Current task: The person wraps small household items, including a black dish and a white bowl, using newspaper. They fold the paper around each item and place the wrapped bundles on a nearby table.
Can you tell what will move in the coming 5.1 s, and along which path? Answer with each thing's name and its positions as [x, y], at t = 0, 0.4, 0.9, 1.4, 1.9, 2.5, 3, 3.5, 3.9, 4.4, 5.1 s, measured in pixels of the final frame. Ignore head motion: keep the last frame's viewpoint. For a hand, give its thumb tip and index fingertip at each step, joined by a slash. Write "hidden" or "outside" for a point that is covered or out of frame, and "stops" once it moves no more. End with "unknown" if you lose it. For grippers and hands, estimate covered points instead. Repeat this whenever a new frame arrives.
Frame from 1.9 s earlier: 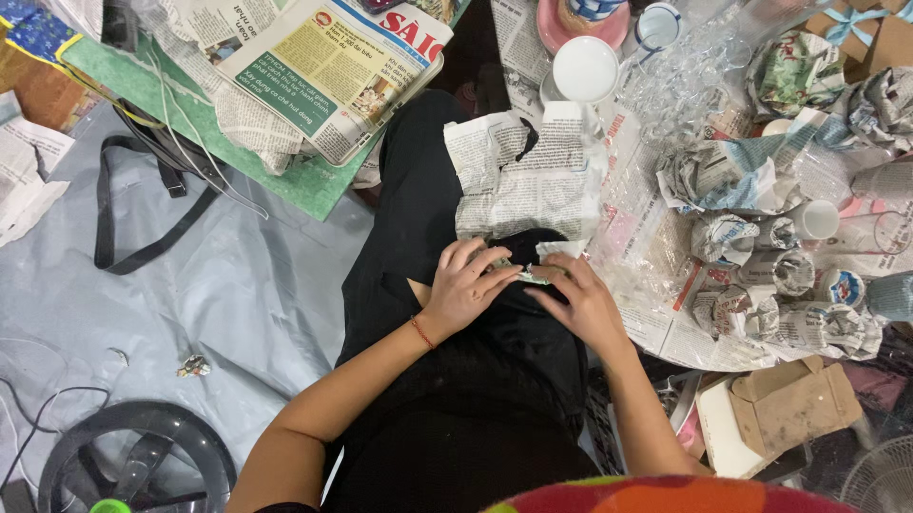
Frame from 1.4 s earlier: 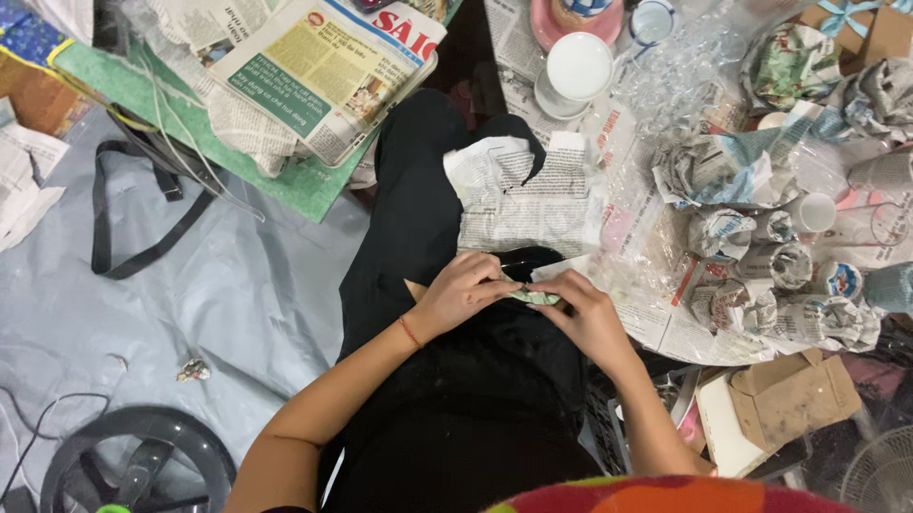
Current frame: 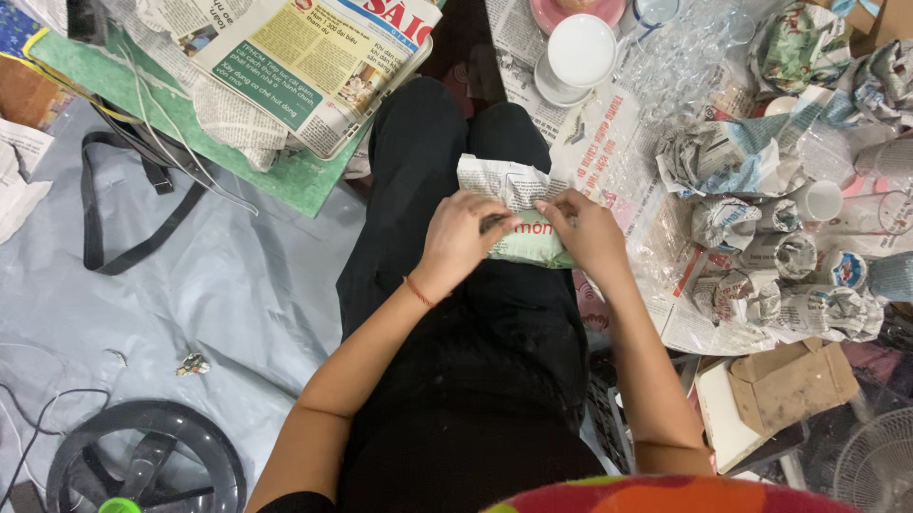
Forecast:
newspaper wrap with colorful green photo: [516, 217] [514, 214] [514, 221] [517, 220] [523, 218] [519, 206] [542, 247] [563, 287] [565, 289] [569, 290] [565, 269]
left hand: [518, 227]/[503, 221] [517, 261]/[540, 227] [516, 269]/[538, 230] [509, 254]/[534, 222] [516, 243]/[519, 204] [498, 205]/[491, 164] [523, 243]/[513, 217] [560, 300]/[539, 258] [560, 305]/[543, 262] [549, 262]/[560, 221] [544, 243]/[496, 152]
right hand: [538, 206]/[552, 209] [547, 213]/[559, 210] [543, 276]/[553, 241] [539, 270]/[551, 241] [543, 238]/[551, 207] [549, 205]/[558, 199] [575, 241]/[568, 242] [610, 281]/[599, 271] [612, 284]/[602, 275] [599, 273]/[591, 267] [590, 257]/[585, 258]

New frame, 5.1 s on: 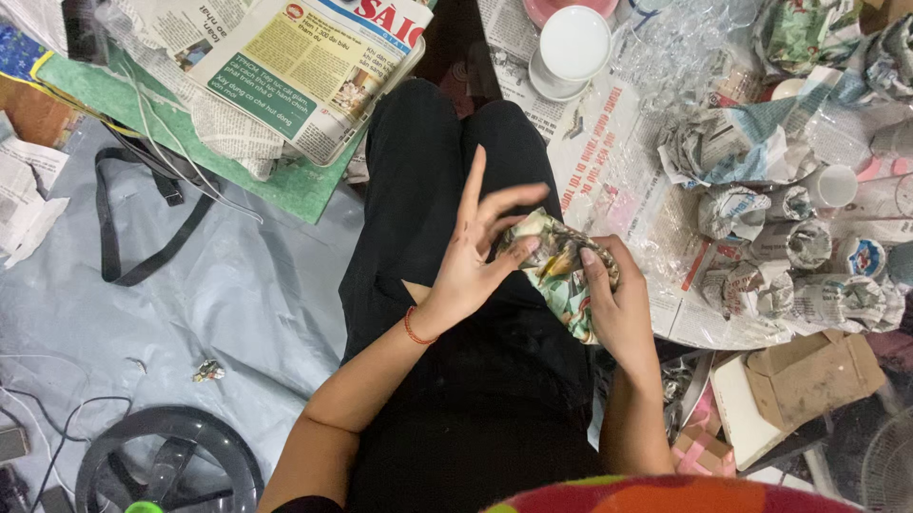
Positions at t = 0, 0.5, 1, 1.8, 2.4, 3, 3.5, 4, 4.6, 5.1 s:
newspaper wrap with colorful green photo: [559, 266] [554, 245] [549, 241] [580, 245] [593, 285] [616, 281] [622, 273] [776, 250] [756, 245] [712, 222]
left hand: [535, 241]/[481, 152] [502, 217]/[514, 197] [499, 223]/[515, 203] [548, 265]/[549, 230] [583, 279]/[600, 260] [613, 265]/[631, 252] [646, 294]/[643, 210] [801, 202]/[828, 187] [753, 180]/[751, 173] [709, 171]/[723, 165]
right hand: [586, 253]/[582, 253] [571, 261]/[608, 214] [581, 263]/[621, 233] [641, 260]/[621, 231] [670, 271]/[650, 278] [700, 267]/[684, 246] [695, 266]/[674, 261] [871, 275]/[816, 276] [858, 277]/[835, 251] [796, 245]/[762, 236]

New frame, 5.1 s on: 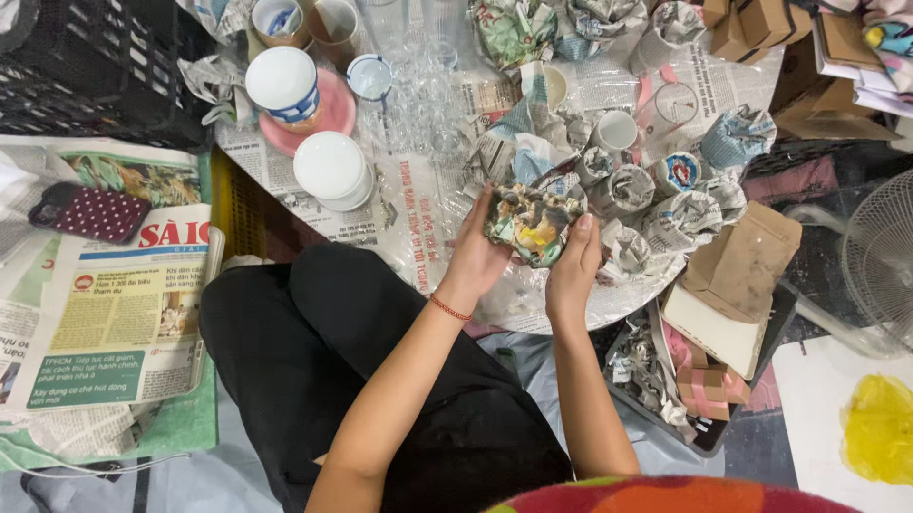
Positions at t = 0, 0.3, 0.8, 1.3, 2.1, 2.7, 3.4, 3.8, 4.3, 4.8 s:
newspaper wrap with colorful green photo: [535, 221] [573, 177] [618, 54] [576, 8] [536, 3] [529, 10] [491, 26] stops
newspaper sheet with blue panel: [221, 14] [221, 14] [221, 14] [221, 14] [221, 14] [221, 14] [221, 14] [221, 14] outside [290, 56]
left hand: [485, 200]/[500, 181] [515, 140]/[527, 167] [588, 51]/[568, 46] outside [528, 28]/outside [544, 33]/outside [336, 223]/[338, 211] [256, 208]/[248, 191] [273, 35]/[260, 19] [271, 153]/[261, 134]
right hand: [587, 220]/[567, 219] [641, 153]/[625, 157] [661, 17]/[666, 31] [607, 1]/[607, 0] [562, 10]/[566, 11] [567, 3]/outside [368, 229]/[366, 213] [281, 226]/[275, 208] [302, 195]/[297, 187] [352, 131]/[366, 101]

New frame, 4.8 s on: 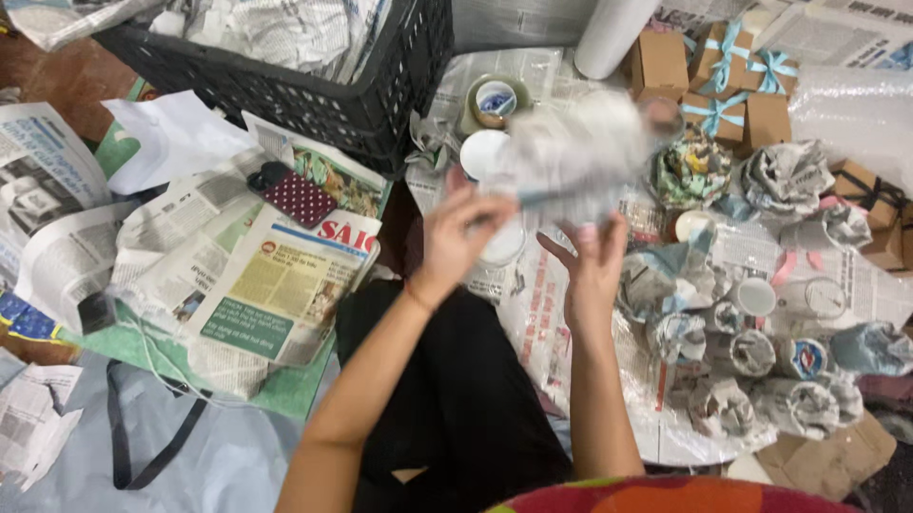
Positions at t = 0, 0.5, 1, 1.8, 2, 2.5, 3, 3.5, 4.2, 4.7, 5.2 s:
newspaper sheet with blue panel: [573, 154] [579, 287] [577, 365] [501, 354] [471, 352] [454, 359] [462, 362] [474, 345] [489, 354] [492, 350] [506, 350]
small shallow white bowl: [501, 239] [501, 239] [501, 239] [501, 239] [501, 239] [518, 226] [526, 222] [477, 290] [494, 298] [500, 303] [510, 307]
left hand: [504, 216]/[508, 200] [543, 338]/[492, 292] [551, 358]/[533, 286] [487, 320]/[497, 285] [452, 313]/[460, 291] [452, 313]/[464, 286] [454, 309]/[465, 286] [428, 284]/[443, 281] [450, 287]/[487, 282] [455, 293]/[488, 281] [456, 291]/[472, 273]
right hand: [582, 229]/[600, 206] [636, 343]/[643, 331] [634, 357]/[630, 354] [558, 267]/[556, 258] [531, 244]/[543, 238] [534, 243]/[544, 231] [544, 238]/[557, 224] [504, 293]/[513, 270] [520, 293]/[537, 283] [540, 285]/[555, 266] [579, 295]/[589, 288]

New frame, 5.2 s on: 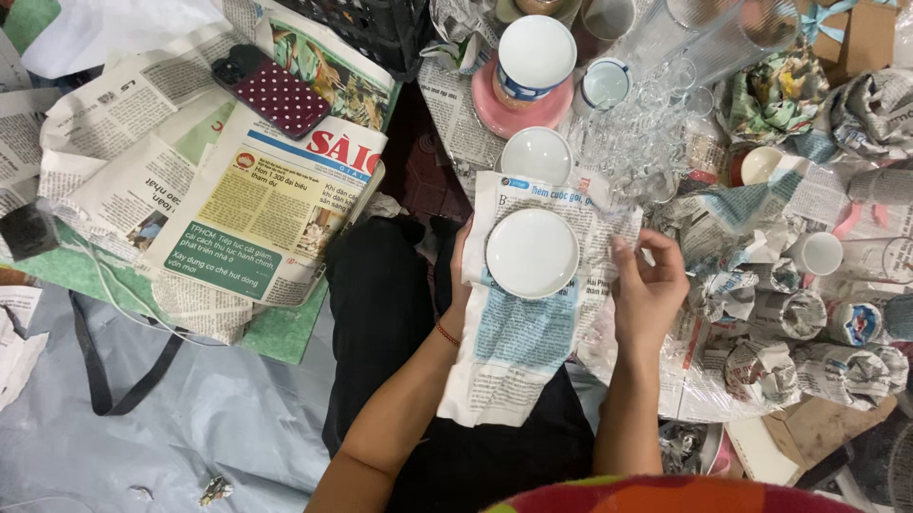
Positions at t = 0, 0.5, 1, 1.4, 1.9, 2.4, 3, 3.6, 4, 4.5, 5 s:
small shallow white bowl: [532, 252] [520, 244] [531, 253] [536, 253] [547, 257] [536, 262] [540, 273] [539, 269] [549, 268] hidden hidden
left hand: [473, 234]/[492, 213] [459, 221]/[495, 208] [466, 235]/[496, 214] [491, 249]/[510, 213] [515, 252]/[527, 194] [538, 243]/[519, 191] [537, 253]/[532, 203] [521, 235]/[532, 206] [531, 237]/[541, 211] [534, 243]/[552, 242] [542, 265]/[541, 234]
right hand: [620, 245]/[631, 237] [585, 256]/[618, 240] [555, 263]/[573, 271] [561, 260]/[596, 248] [595, 235]/[595, 223] [536, 280]/[542, 250] [538, 239]/[532, 221] [597, 259]/[599, 229] [588, 266]/[594, 268] [582, 268]/[576, 252] [595, 271]/[597, 256]

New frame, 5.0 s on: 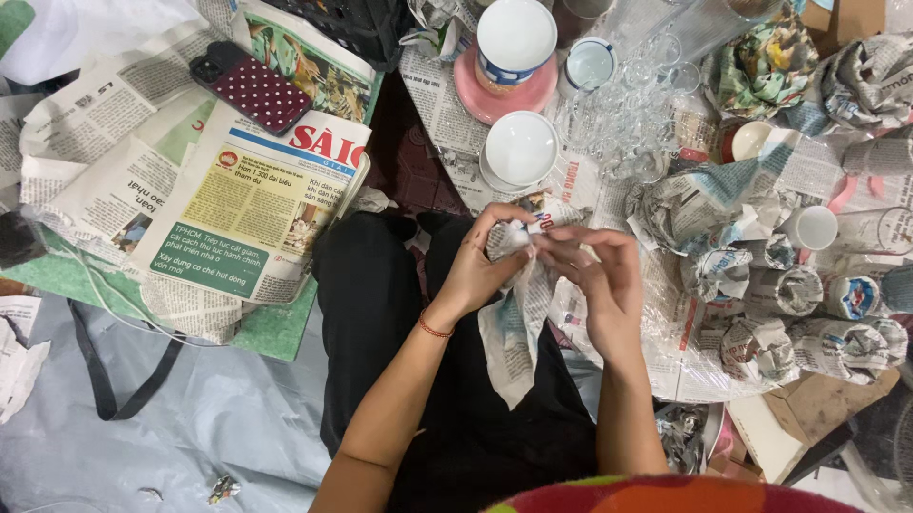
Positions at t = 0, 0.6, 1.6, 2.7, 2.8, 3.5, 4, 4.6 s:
newspaper sheet with blue panel: [521, 292] [528, 290] [557, 231] [587, 274] [590, 284] [787, 306] [782, 187] [747, 190]
left hand: [532, 253]/[529, 222] [529, 254]/[529, 221] [549, 266]/[539, 210] [572, 266]/[574, 235] [581, 271]/[582, 248] [739, 273]/[737, 248] [677, 238]/[697, 216] [683, 217]/[696, 202]
right hand: [585, 257]/[587, 242] [576, 254]/[602, 214] [567, 228]/[603, 220] [634, 264]/[632, 259] [631, 285]/[626, 279] [842, 314]/[817, 326] [830, 188]/[801, 201] [783, 191]/[760, 179]

